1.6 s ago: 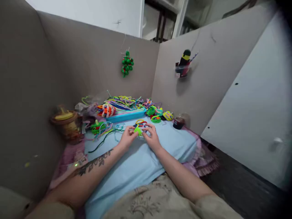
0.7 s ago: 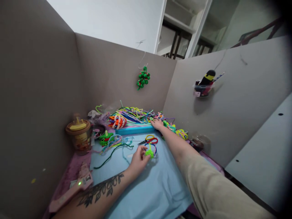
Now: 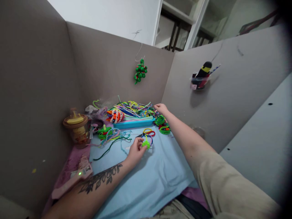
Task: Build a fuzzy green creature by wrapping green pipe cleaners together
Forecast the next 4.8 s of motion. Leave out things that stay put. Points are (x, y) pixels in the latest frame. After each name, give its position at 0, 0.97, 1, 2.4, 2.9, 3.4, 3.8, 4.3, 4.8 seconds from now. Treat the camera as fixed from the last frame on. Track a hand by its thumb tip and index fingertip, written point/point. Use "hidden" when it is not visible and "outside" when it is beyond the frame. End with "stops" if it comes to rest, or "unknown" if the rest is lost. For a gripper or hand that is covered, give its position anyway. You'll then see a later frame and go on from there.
lime green woven pipe cleaner creature: (146, 144) (146, 143) (146, 143) (140, 136) stops
lime green pipe cleaner: (150, 108) (160, 99) (160, 99) (164, 151) (165, 153) (161, 146) (162, 144) (164, 145) (164, 146)
left hand: (147, 146)/(144, 141) (147, 146)/(144, 142) (147, 146)/(144, 142) (143, 140)/(137, 133) (142, 140)/(138, 134) (143, 141)/(137, 135) (145, 143)/(139, 136) stops
right hand: (154, 106)/(154, 107) (167, 94)/(164, 94) (167, 94)/(164, 94) (148, 141)/(143, 136) (148, 142)/(144, 139) (147, 146)/(144, 141) (144, 147)/(143, 144) (146, 145)/(145, 147) (146, 145)/(144, 142)

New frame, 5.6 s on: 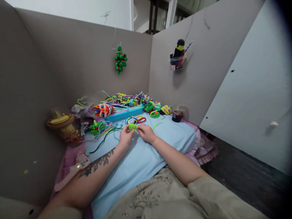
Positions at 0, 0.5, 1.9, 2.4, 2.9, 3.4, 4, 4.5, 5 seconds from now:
right hand: (138, 130)/(136, 131) (143, 125)/(141, 124) (140, 128)/(140, 130) (140, 130)/(141, 132) (140, 129)/(140, 131) (140, 128)/(140, 130) (139, 130)/(138, 132) (137, 132)/(137, 133) (137, 131)/(136, 131)

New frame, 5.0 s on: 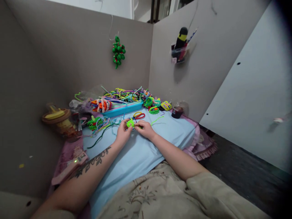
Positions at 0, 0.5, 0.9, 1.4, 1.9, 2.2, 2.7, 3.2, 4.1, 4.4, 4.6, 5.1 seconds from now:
lime green woven pipe cleaner creature: (130, 123) (130, 126) (127, 129) (127, 129) (127, 127) (130, 123) (125, 125) stops
lime green pipe cleaner: (152, 124) (151, 123) (148, 124) (151, 128) (149, 127) (150, 127) (150, 129) (149, 126) (147, 131) (149, 129) (149, 130) (150, 136)
left hand: (133, 127)/(130, 120) (132, 128)/(129, 121) (130, 132)/(126, 125) (130, 131)/(126, 124) (128, 130)/(124, 123) (125, 128)/(119, 121) (126, 127)/(121, 122) (129, 129)/(124, 125) (126, 127)/(121, 124) (127, 128)/(122, 123) (129, 130)/(124, 124) (127, 128)/(121, 124)
right hand: (135, 127)/(134, 127) (135, 128)/(134, 130) (132, 133)/(133, 135) (132, 135)/(132, 135) (131, 130)/(131, 133) (133, 127)/(132, 129) (131, 131)/(129, 131) (131, 131)/(132, 135) (128, 133)/(128, 130) (129, 130)/(128, 128) (129, 130)/(128, 131) (126, 136)/(127, 126)

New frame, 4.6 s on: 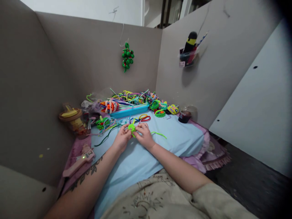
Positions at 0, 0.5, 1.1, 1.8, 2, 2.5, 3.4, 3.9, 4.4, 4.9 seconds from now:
lime green woven pipe cleaner creature: (131, 128) (131, 126) (131, 125) (131, 126) (132, 128) (134, 127) (133, 127) (126, 123) (122, 122) (126, 123)
lime green pipe cleaner: (154, 133) (155, 139) (139, 134) (144, 125) (148, 125) (151, 127) (151, 126) (141, 130) (137, 127) (140, 123)
left hand: (134, 131)/(129, 125) (132, 129)/(127, 125) (133, 129)/(127, 126) (132, 128)/(128, 126) (132, 129)/(129, 126) (132, 129)/(130, 124) (133, 129)/(128, 127) (125, 125)/(120, 124) (121, 125)/(119, 122) (126, 127)/(124, 123)
right hand: (134, 132)/(133, 132) (131, 137)/(133, 128) (135, 132)/(134, 133) (136, 131)/(135, 131) (137, 130)/(136, 130) (137, 129)/(136, 130) (137, 129)/(137, 132) (138, 130)/(135, 128) (145, 127)/(143, 128) (146, 123)/(145, 123)

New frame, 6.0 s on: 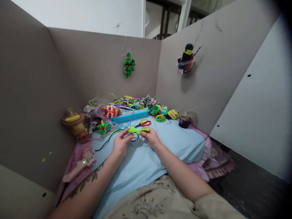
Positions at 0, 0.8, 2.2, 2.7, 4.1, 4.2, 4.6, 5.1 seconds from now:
lime green pipe cleaner: (144, 130) (142, 129) (124, 141) (127, 139) (124, 158) (124, 157) (127, 152) (131, 145)
left hand: (133, 136)/(129, 129) (136, 138)/(133, 132) (133, 138)/(135, 131) (138, 142)/(136, 129) (132, 133)/(127, 128) (131, 133)/(127, 128) (132, 135)/(128, 127) (136, 137)/(130, 126)
right hand: (140, 132)/(141, 130) (135, 138)/(134, 138) (139, 134)/(137, 133) (140, 133)/(138, 132) (140, 134)/(140, 134) (139, 135)/(141, 138) (140, 135)/(138, 137) (139, 135)/(136, 134)

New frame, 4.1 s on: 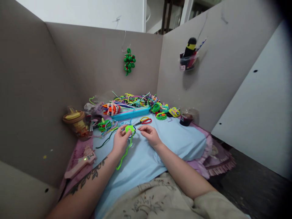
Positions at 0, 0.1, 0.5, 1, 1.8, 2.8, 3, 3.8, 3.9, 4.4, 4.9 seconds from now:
lime green woven pipe cleaner creature: (130, 130) (129, 129) (131, 130) (133, 131) (134, 132) (133, 132) (136, 134) (134, 133) (135, 132) (135, 129) (128, 128)
lime green pipe cleaner: (125, 155) (124, 154) (128, 149) (132, 143) (122, 159) (158, 129) (156, 126) (145, 124) (148, 123) (146, 125) (137, 129)
left hand: (132, 131)/(128, 126) (132, 131)/(128, 125) (133, 133)/(128, 124) (136, 134)/(130, 124) (134, 136)/(131, 126) (134, 136)/(135, 129) (137, 138)/(138, 131) (133, 136)/(133, 125) (132, 134)/(130, 124) (136, 135)/(136, 130) (130, 130)/(129, 125)

